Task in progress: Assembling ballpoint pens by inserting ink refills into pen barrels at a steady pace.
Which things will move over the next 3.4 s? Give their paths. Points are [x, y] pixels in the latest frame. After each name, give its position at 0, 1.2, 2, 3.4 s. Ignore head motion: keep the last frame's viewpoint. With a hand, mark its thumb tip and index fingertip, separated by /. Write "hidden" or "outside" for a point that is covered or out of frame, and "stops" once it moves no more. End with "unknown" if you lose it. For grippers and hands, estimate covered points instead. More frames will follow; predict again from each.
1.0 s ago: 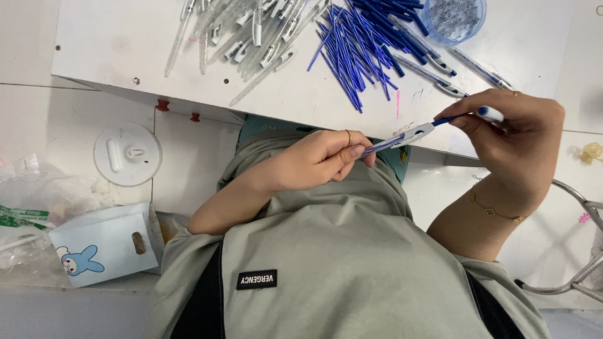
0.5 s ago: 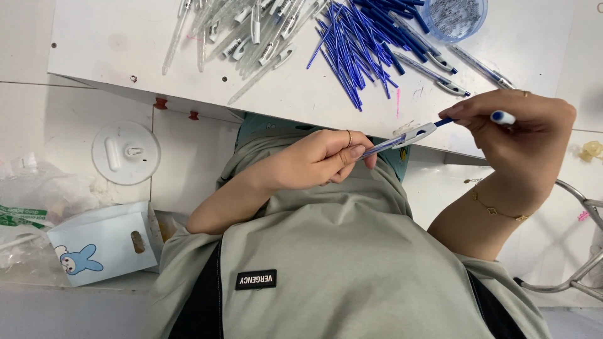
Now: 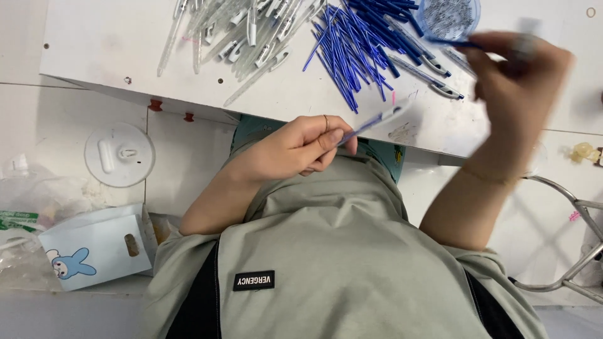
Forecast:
clear pen barrel with white clip: [366, 126] [361, 135] [452, 42] outside
assembled blue and white pen: [522, 51] [427, 64] [558, 79] [355, 86]
thin blue ink refill: [363, 128] [383, 89] [542, 53] hidden
left hand: [342, 134]/[353, 152] [358, 140]/[361, 150] [463, 30]/[454, 56] [236, 7]/[227, 6]
right hand: [468, 47]/[471, 39] [397, 65]/[381, 75] [556, 40]/[539, 52] [343, 88]/[342, 74]

